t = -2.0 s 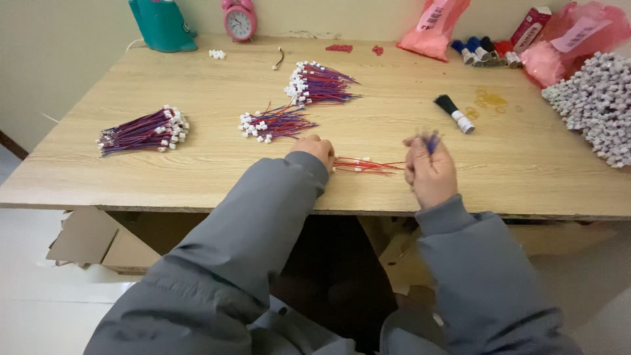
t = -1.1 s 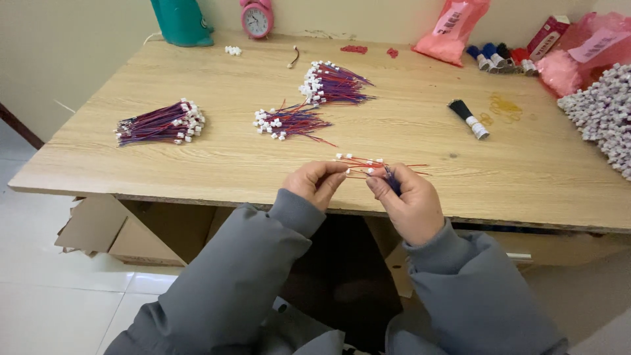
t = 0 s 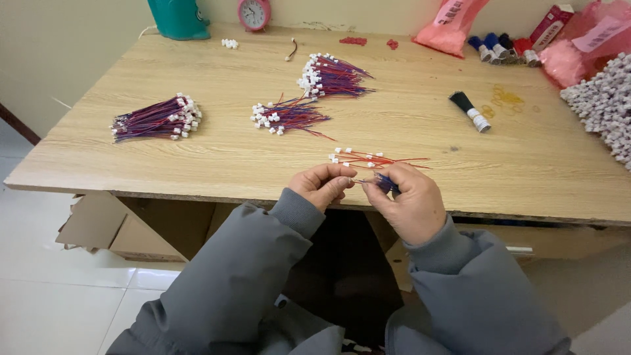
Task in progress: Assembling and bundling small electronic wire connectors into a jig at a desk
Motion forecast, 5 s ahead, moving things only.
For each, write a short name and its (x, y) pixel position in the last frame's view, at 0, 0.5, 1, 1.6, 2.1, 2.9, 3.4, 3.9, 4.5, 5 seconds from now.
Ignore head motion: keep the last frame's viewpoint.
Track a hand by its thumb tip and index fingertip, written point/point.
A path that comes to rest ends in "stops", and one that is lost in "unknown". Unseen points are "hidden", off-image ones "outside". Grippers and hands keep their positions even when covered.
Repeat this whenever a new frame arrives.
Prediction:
bunch of blue wires: (385, 183) (384, 186) (379, 189) (473, 147) (471, 153) (434, 164) (380, 185) stops
red wire with white connector: (357, 181) (357, 184) (359, 184) (328, 119) hidden hidden hidden hidden hidden hidden
red wire with white connector: hidden hidden hidden hidden hidden (361, 146) (354, 180) stops
left hand: (347, 180)/(352, 173) (348, 183)/(353, 175) (350, 185)/(355, 179) (303, 118)/(305, 111) (352, 148)/(351, 137) (347, 150)/(349, 140) (350, 183)/(348, 170) (345, 180)/(349, 171) stops
right hand: (368, 185)/(371, 184) (366, 186)/(370, 187) (362, 187)/(365, 188) (459, 142)/(443, 150) (456, 144)/(442, 145) (416, 152)/(409, 154) (361, 179)/(361, 177) (362, 179)/(364, 178) stops

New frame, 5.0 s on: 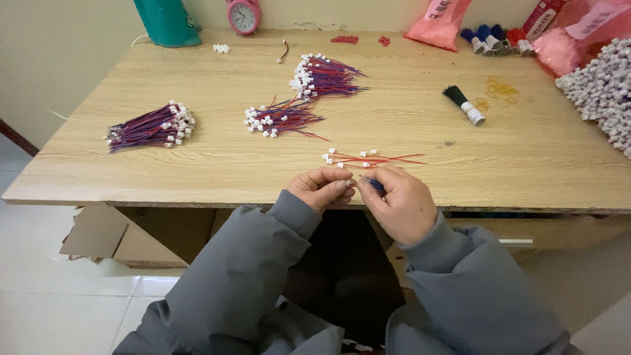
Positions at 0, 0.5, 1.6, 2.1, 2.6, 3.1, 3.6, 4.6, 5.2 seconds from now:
bunch of blue wires: (376, 184) (378, 185) (432, 162) (410, 176) (385, 182) (380, 185) (379, 186) stops
red wire with white connector: hidden hidden (357, 167) (355, 144) (357, 182) (354, 182) stops
left hand: (345, 184)/(348, 174) (351, 182)/(353, 173) (335, 150)/(334, 148) (334, 147)/(334, 137) (347, 178)/(349, 169) (348, 182)/(351, 172) (344, 184)/(348, 176) (343, 184)/(347, 177) (349, 186)/(352, 180)
right hand: (360, 182)/(362, 182) (360, 180)/(360, 180) (420, 150)/(407, 156) (391, 167)/(389, 166) (369, 179)/(365, 172) (363, 182)/(363, 180) (363, 185)/(364, 186) (360, 185)/(364, 183) (358, 188)/(360, 185)

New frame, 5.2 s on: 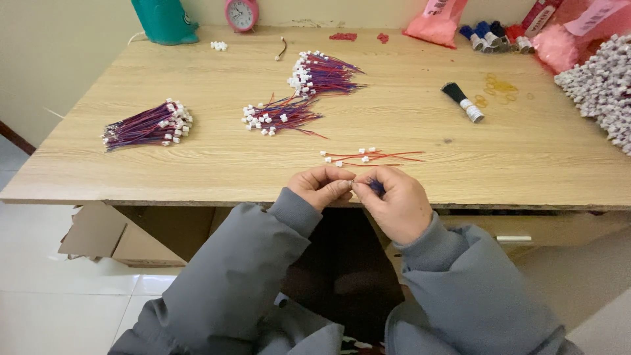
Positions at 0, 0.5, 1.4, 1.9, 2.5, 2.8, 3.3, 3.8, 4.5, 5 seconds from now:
bunch of blue wires: (377, 187) (449, 149) (409, 174) (389, 179) (382, 193) (377, 189) stops
red wire with white connector: (352, 183) (325, 119) hidden hidden hidden hidden hidden hidden hidden hidden
red wire with white connector: (352, 155) (352, 155) (350, 140) (353, 180) (349, 185) (350, 186) stops
left hand: (348, 183)/(351, 177) (303, 115)/(301, 107) (322, 147)/(322, 141) (339, 180)/(343, 169) (345, 185)/(344, 171) (343, 183)/(346, 176) (340, 180)/(348, 183) stops
right hand: (357, 184)/(359, 182) (436, 139)/(421, 150) (389, 168)/(386, 169) (371, 179)/(366, 173) (358, 189)/(357, 186) (360, 185)/(361, 185) (360, 186)/(359, 188) (362, 188)/(361, 191) stops

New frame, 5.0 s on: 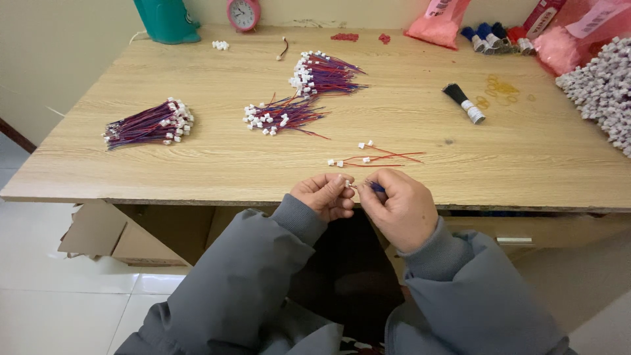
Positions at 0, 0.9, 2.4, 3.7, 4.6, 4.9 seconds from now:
bunch of blue wires: (377, 187) (373, 187) (404, 170) (377, 182) stops
red wire with white connector: (358, 158) (358, 158) (350, 144) (355, 183) (356, 186) (355, 190)
left hand: (342, 178)/(349, 182) (350, 179)/(354, 182) (326, 151)/(322, 144) (358, 184)/(357, 178) (348, 182)/(349, 177) (346, 183)/(348, 178)
right hand: (362, 185)/(366, 190) (363, 185)/(362, 188) (393, 167)/(386, 169) (364, 185)/(360, 186) (366, 178)/(366, 181) (365, 180)/(365, 183)

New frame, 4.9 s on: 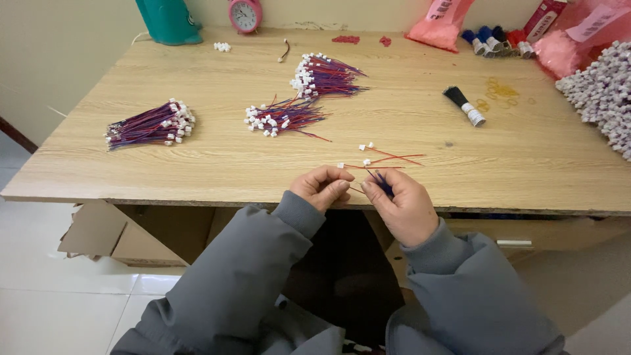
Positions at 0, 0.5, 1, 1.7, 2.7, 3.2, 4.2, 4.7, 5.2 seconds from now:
bunch of blue wires: (384, 184) (379, 187) (380, 188) (425, 159) (399, 185) (382, 189) (377, 192) stops
red wire with white connector: (357, 190) (354, 187) (355, 186) (339, 136) hidden hidden hidden hidden hidden
red wire with white connector: (371, 167) (371, 167) (371, 167) (371, 167) (355, 171) (355, 183) (353, 190) stops
left hand: (347, 183)/(349, 178) (345, 186)/(349, 177) (348, 187)/(349, 176) (317, 128)/(316, 120) (337, 173)/(335, 166) (346, 185)/(346, 177) stops
right hand: (367, 181)/(367, 184) (364, 185)/(365, 188) (363, 187)/(365, 189) (413, 155)/(404, 164) (379, 178)/(377, 183) (363, 184)/(363, 184) (361, 191)/(364, 190) stops

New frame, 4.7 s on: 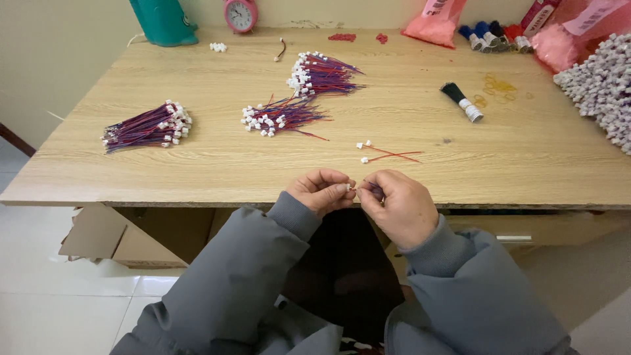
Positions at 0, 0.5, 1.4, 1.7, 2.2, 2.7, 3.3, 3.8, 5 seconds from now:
bunch of blue wires: (376, 191) (374, 192) (375, 193) (378, 188) (438, 154) (436, 160) (390, 181) (365, 190) (375, 189)
red wire with white connector: (389, 153) (389, 153) (389, 153) (389, 153) (389, 153) (391, 153) (370, 177) (346, 190) (346, 187)
left hand: (344, 187)/(345, 179) (346, 187)/(346, 179) (349, 189)/(350, 180) (348, 186)/(349, 177) (276, 113)/(274, 95) (359, 148)/(357, 143) (345, 177)/(349, 170) (350, 188)/(349, 183) (344, 190)/(343, 178)
right hand: (360, 190)/(364, 189) (359, 191)/(364, 192) (360, 189)/(363, 191) (364, 184)/(364, 183) (437, 152)/(426, 161) (432, 162)/(424, 164) (381, 180)/(378, 178) (355, 189)/(355, 190) (359, 186)/(362, 187)

